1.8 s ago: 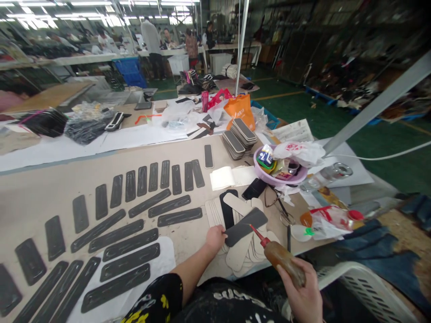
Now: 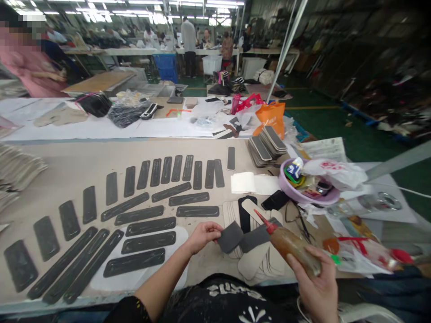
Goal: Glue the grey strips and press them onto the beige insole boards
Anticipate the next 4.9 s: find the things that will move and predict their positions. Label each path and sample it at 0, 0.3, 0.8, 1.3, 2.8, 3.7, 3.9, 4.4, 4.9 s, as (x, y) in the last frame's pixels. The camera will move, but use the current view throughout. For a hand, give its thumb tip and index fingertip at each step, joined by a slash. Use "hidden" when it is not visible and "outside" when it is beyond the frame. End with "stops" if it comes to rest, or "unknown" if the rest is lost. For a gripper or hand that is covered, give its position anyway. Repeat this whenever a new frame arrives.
glue bottle with red nozzle: (291, 246) (330, 275) (312, 271) (234, 247) (224, 240) (200, 250) (194, 251) (198, 258) (230, 244)
grey strip: (230, 237) (270, 234) (254, 226) (204, 238) stops
left hand: (222, 235)/(222, 232) (253, 233)/(252, 231) (239, 232)/(241, 232) (182, 243)/(186, 241) (179, 257)/(184, 255) (179, 257)/(184, 256) (180, 257)/(183, 256) stops
right hand: (292, 258)/(308, 249) (330, 288)/(355, 283) (314, 282)/(328, 274) (238, 254)/(240, 245) (233, 247)/(224, 243) (211, 256)/(200, 253) (206, 257)/(195, 255) (208, 265)/(198, 263) (240, 255)/(231, 248)

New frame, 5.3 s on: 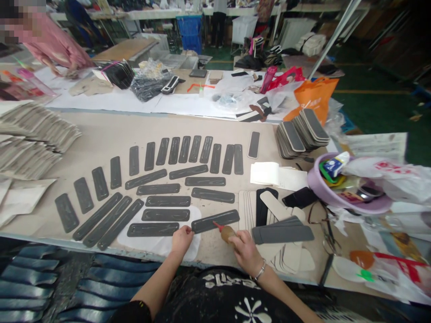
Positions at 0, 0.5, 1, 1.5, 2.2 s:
glue bottle with red nozzle: (228, 234) (247, 230) (251, 233) (247, 228) (340, 264)
grey strip: (215, 222) (214, 221) (214, 221) (214, 221) (242, 203)
left hand: (191, 233)/(191, 233) (190, 233)/(191, 234) (191, 233)/(192, 235) (191, 232)/(192, 236) (245, 214)/(237, 214)
right hand: (237, 246)/(228, 240) (257, 242)/(248, 234) (260, 247)/(251, 238) (254, 240)/(246, 231) (355, 275)/(360, 270)

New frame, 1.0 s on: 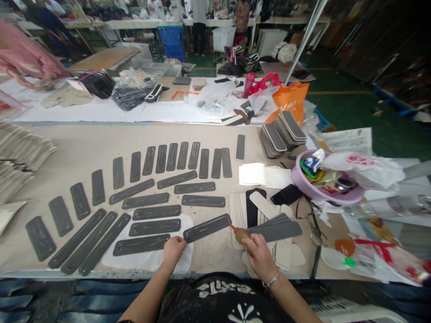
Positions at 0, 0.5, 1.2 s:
glue bottle with red nozzle: (242, 236) (238, 232) (324, 257)
grey strip: (207, 228) (206, 228) (228, 208)
left hand: (183, 243)/(184, 246) (183, 243)/(184, 246) (232, 219)/(225, 220)
right hand: (252, 249)/(242, 241) (246, 243)/(237, 235) (337, 266)/(342, 260)

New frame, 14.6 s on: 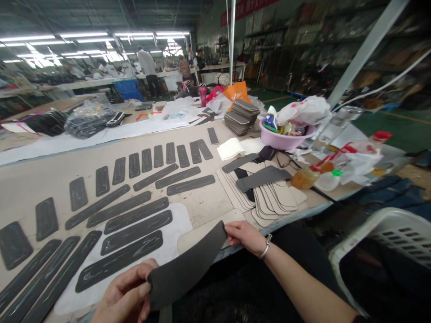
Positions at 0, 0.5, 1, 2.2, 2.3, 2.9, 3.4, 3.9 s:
grey strip: (189, 266) (207, 236) (208, 234) (212, 232) (213, 232) (210, 233) (217, 232) (209, 235)
left hand: (157, 281)/(155, 288) (176, 247)/(174, 254) (182, 241)/(181, 249) (183, 241)/(180, 251) (183, 241)/(180, 251) (183, 242)/(179, 249) (183, 241)/(179, 250) (179, 245)/(179, 246)
right hand: (224, 228)/(224, 236) (239, 216)/(239, 218) (239, 216)/(241, 217) (242, 215)/(241, 216) (241, 215)/(241, 216) (243, 215)/(244, 216) (185, 270)/(186, 236) (228, 239)/(228, 215)

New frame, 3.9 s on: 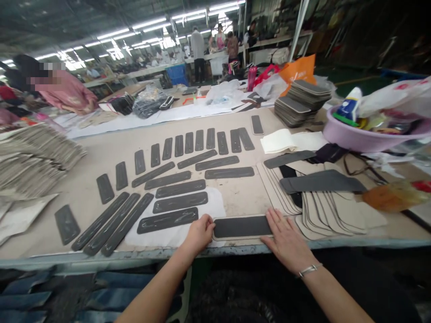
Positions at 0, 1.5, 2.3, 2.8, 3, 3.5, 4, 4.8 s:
left hand: (213, 225)/(213, 227) (215, 231)/(213, 232) (219, 240)/(221, 235) (215, 229)/(213, 226) (215, 230)/(213, 226) (216, 229)/(214, 223) (217, 229)/(217, 226) (237, 245)/(238, 225)
right hand: (263, 236)/(266, 213) (236, 246)/(230, 227) (237, 247)/(234, 227) (280, 224)/(282, 216) (280, 223)/(282, 216) (283, 223)/(281, 216) (237, 244)/(238, 218) (261, 232)/(262, 211)

